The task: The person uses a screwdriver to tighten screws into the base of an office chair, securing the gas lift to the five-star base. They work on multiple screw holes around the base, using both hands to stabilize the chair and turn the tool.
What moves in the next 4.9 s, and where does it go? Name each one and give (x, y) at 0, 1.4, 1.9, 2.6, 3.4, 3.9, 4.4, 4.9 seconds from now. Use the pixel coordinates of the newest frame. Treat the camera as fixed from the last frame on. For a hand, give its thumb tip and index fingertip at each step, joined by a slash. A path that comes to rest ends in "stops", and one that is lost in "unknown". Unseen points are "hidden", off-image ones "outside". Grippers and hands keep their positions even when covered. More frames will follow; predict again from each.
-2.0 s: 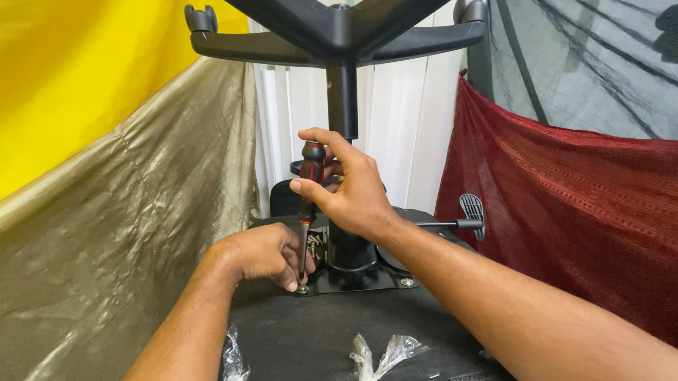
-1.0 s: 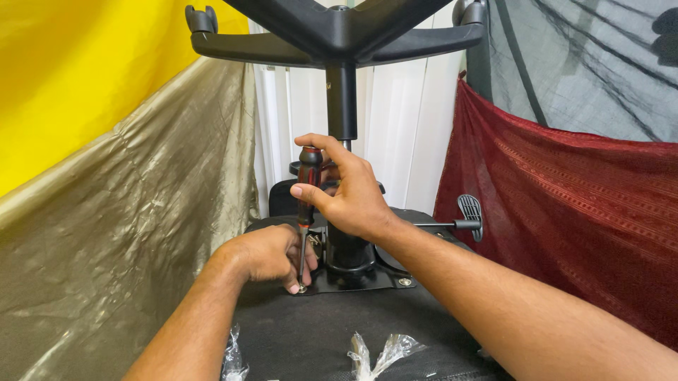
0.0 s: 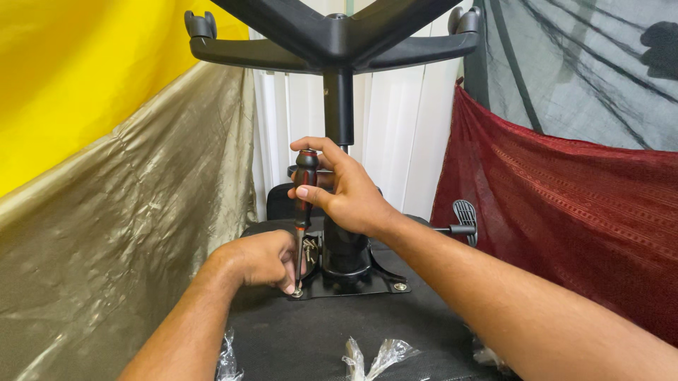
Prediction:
red and black screwdriver: (303, 207) (292, 211) (291, 211) (293, 209) (291, 206) (294, 208) (289, 207) (279, 208)
left hand: (291, 290)/(301, 276) (301, 264)/(301, 254) (300, 253)/(303, 244) (307, 226)/(309, 220) (301, 222)/(310, 206) (318, 235)/(295, 221) (294, 225)/(304, 207) (303, 225)/(292, 206)
right hand: (298, 192)/(292, 149) (274, 178)/(269, 148) (284, 174)/(275, 148) (290, 162)/(273, 159) (290, 164)/(271, 155) (276, 175)/(277, 166) (290, 165)/(270, 154) (271, 185)/(267, 171)

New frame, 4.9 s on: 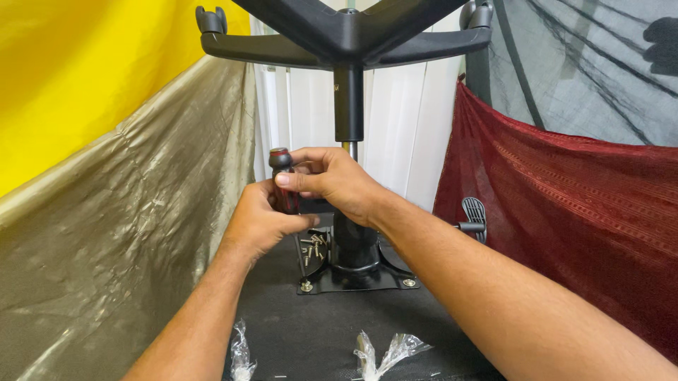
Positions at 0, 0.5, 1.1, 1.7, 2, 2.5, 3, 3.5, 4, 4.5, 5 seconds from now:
red and black screwdriver: (289, 203) (290, 203) (300, 202) (299, 202) (299, 201) (301, 202) (309, 204) (304, 204) (302, 204) (304, 202) (308, 202)
left hand: (313, 220)/(302, 201) (324, 212)/(311, 194) (319, 216)/(299, 209) (319, 213)/(315, 207) (306, 212)/(310, 202) (321, 224)/(306, 201) (309, 294)/(315, 283) (305, 295)/(305, 285) (308, 294)/(294, 285) (306, 292)/(311, 276) (303, 293)/(321, 274)
right hand: (282, 181)/(277, 166) (292, 173)/(276, 161) (279, 171)/(278, 167) (302, 168)/(287, 162) (300, 163)/(285, 164) (301, 173)/(283, 156) (291, 171)/(291, 163) (306, 168)/(286, 142) (305, 166)/(287, 142) (295, 171)/(282, 140) (292, 168)/(290, 147)

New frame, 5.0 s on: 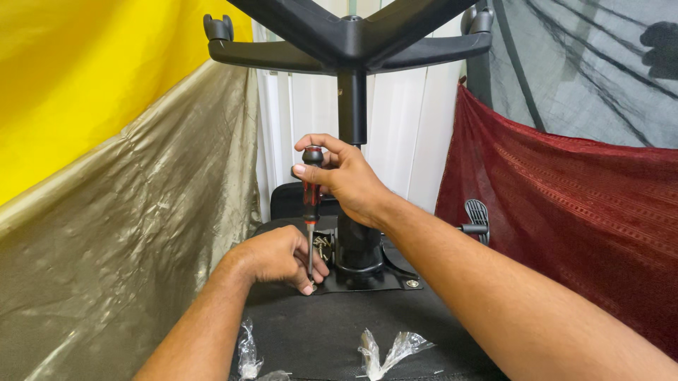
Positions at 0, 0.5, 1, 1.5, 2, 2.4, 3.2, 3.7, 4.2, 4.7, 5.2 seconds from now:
red and black screwdriver: (311, 203) (305, 204) (302, 204) (293, 206) (304, 203) stops
left hand: (306, 294)/(324, 274) (307, 293)/(322, 267) (307, 295)/(322, 267) (306, 295)/(322, 268) (309, 293)/(322, 268) (311, 294)/(322, 266) (312, 293)/(315, 267) (319, 291)/(312, 279) (317, 276)/(316, 269) (311, 263)/(316, 255) (314, 266)/(315, 256)
right hand: (296, 170)/(294, 148) (292, 172)/(284, 145) (302, 162)/(288, 144) (294, 163)/(271, 144) (300, 153)/(287, 146) (296, 156)/(293, 149) (292, 164)/(287, 151) (292, 162)/(289, 152) (300, 156)/(282, 147) (302, 155)/(281, 143) (292, 163)/(284, 148)

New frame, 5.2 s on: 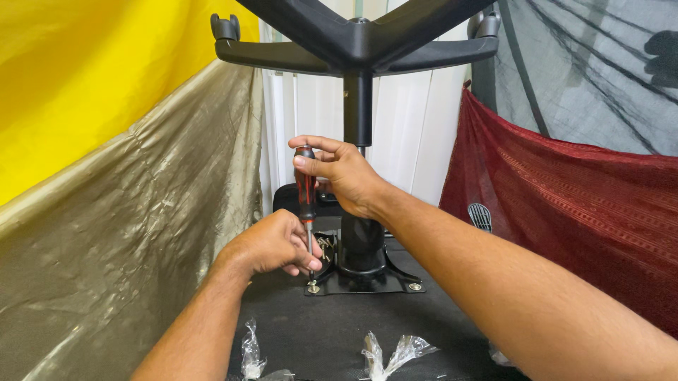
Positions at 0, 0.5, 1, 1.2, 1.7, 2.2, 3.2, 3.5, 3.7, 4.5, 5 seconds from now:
left hand: (317, 265)/(318, 256) (319, 265)/(314, 257) (317, 272)/(316, 263) (316, 275)/(316, 263) (304, 293)/(326, 268) (315, 287)/(315, 266) (307, 298)/(321, 278) (315, 294)/(329, 273) (315, 295)/(327, 275) stops
right hand: (297, 161)/(290, 146) (303, 156)/(294, 145) (313, 150)/(291, 140) (304, 152)/(297, 146) (312, 145)/(298, 144) (310, 151)/(290, 140) (306, 158)/(287, 140) (304, 159)/(288, 142) (304, 165)/(288, 142) (299, 169)/(293, 151) (301, 170)/(285, 144)

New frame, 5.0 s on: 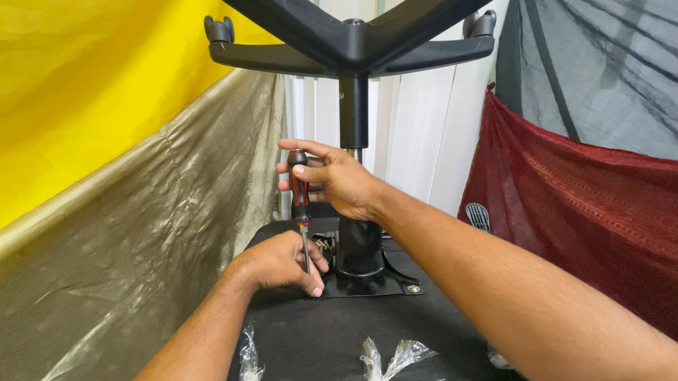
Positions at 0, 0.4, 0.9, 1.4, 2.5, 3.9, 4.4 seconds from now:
left hand: (315, 294)/(323, 273) (312, 294)/(320, 271) (317, 266)/(313, 254) (307, 207)/(296, 198) (304, 206)/(308, 194) (296, 201)/(308, 198) (312, 213)/(300, 205)
right hand: (294, 170)/(280, 145) (279, 176)/(281, 156) (296, 178)/(282, 150) (286, 179)/(284, 152) (297, 168)/(278, 142) (295, 170)/(279, 144) (280, 183)/(279, 156)

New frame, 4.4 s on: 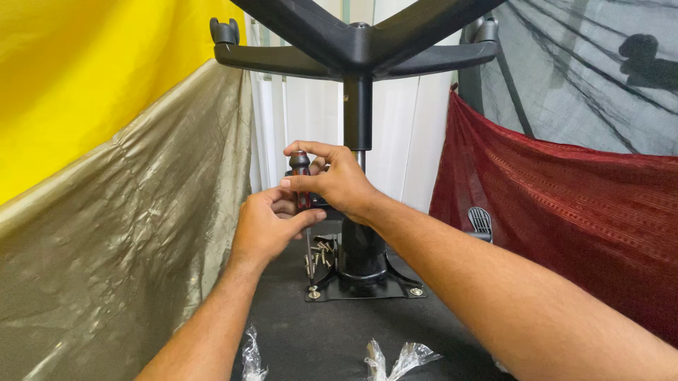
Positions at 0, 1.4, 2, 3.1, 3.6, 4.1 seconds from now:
left hand: (322, 216)/(306, 208) (309, 213)/(314, 196) (323, 216)/(307, 202) (320, 218)/(311, 199) (307, 215)/(302, 194) (318, 214)/(300, 190)
right hand: (288, 185)/(285, 158) (302, 172)/(287, 150) (293, 188)/(290, 158) (293, 187)/(295, 158) (302, 178)/(289, 151) (296, 182)/(284, 155)

